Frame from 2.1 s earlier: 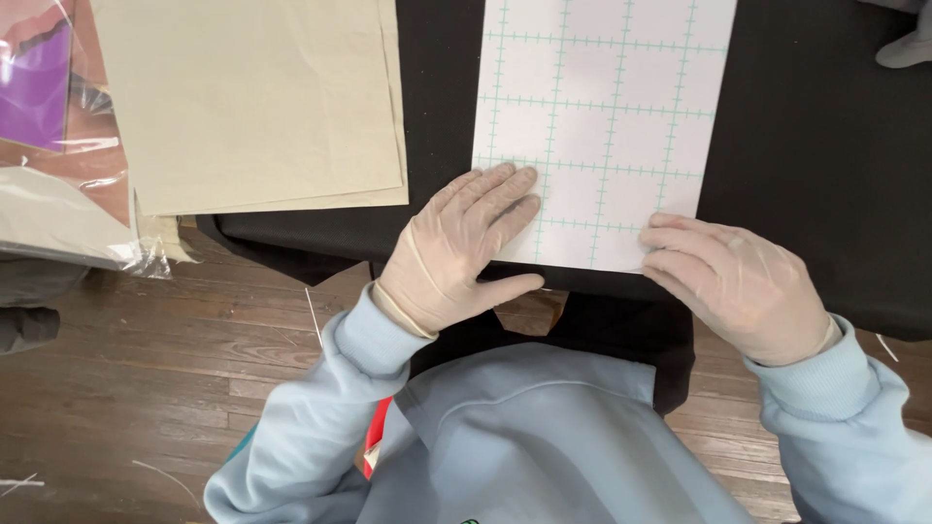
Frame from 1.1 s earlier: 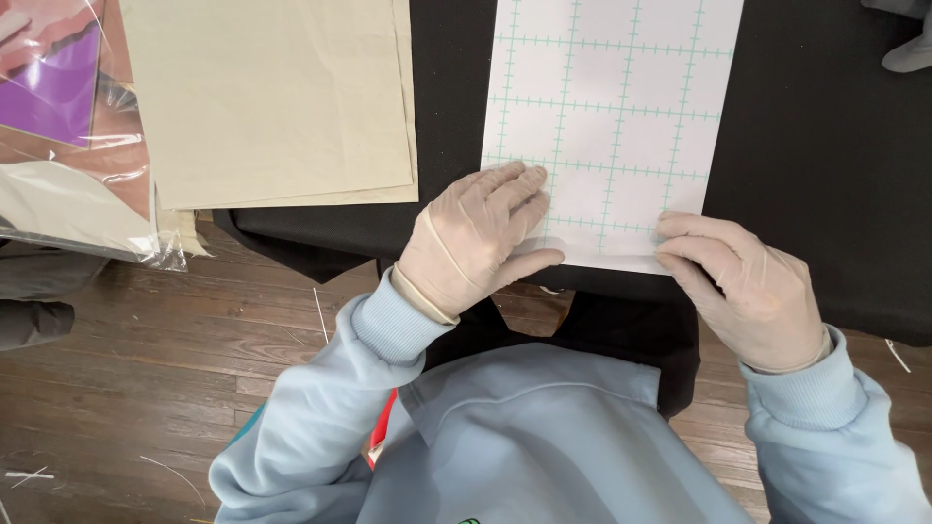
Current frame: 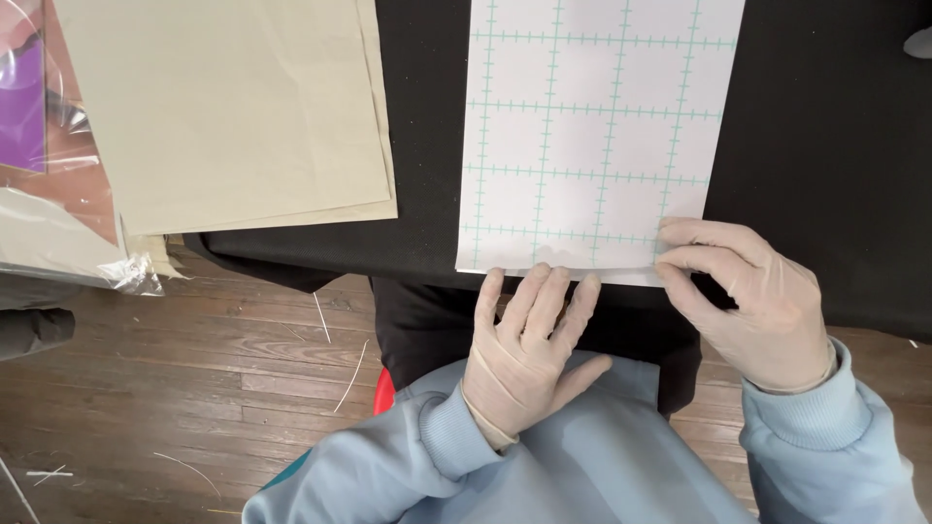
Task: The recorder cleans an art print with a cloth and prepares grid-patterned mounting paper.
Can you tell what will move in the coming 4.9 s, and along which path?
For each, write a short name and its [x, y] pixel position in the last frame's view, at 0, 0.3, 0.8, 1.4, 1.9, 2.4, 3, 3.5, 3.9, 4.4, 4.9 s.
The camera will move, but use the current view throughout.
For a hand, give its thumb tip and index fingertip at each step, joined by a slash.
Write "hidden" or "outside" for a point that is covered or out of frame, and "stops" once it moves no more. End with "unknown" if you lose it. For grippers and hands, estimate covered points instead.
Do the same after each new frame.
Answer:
white mounting paper with green grid: [596, 114] [593, 123] [590, 126] [598, 132] [603, 136] [599, 136] [607, 141] [600, 140] [598, 137] stops
left hand: [604, 362]/[593, 285] [606, 354]/[592, 273] [596, 344]/[592, 273] [585, 350]/[582, 270] [588, 347]/[584, 270] [586, 349]/[580, 268] [587, 358]/[581, 271] [582, 352]/[577, 268] [578, 350]/[575, 268] [575, 347]/[570, 263] [568, 343]/[559, 258]
right hand: [662, 266]/[673, 254] [662, 271]/[670, 260] [609, 340]/[611, 286] [580, 361]/[610, 282] [570, 367]/[617, 282] [571, 369]/[611, 284] [568, 372]/[606, 286] [573, 374]/[616, 285] [572, 373]/[616, 283] [574, 372]/[606, 287] [571, 374]/[602, 289]

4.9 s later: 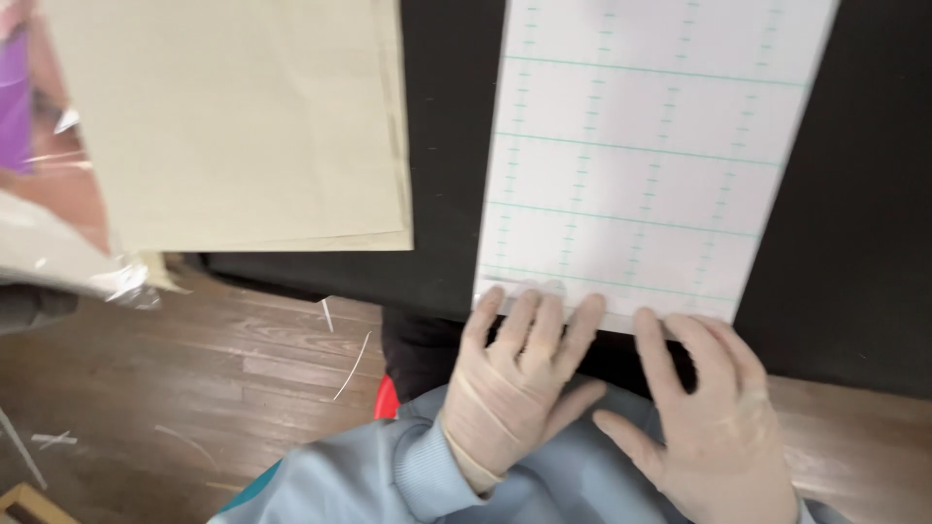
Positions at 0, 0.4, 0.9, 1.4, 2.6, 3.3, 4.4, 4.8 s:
white mounting paper with green grid: [638, 147] [632, 146] [638, 151] [647, 151] [608, 152] [625, 168] [732, 207] [751, 210]
left hand: [598, 386]/[593, 298] [596, 397]/[585, 299] [596, 395]/[577, 296] [592, 388]/[576, 293] [582, 388]/[570, 300] [588, 388]/[583, 305] [567, 354]/[621, 323] [537, 354]/[632, 315]
right hand: [599, 416]/[639, 326] [599, 412]/[641, 324] [606, 413]/[648, 325] [613, 410]/[656, 320] [675, 399]/[694, 325] [677, 367]/[666, 332] [616, 378]/[621, 369] [580, 389]/[599, 400]

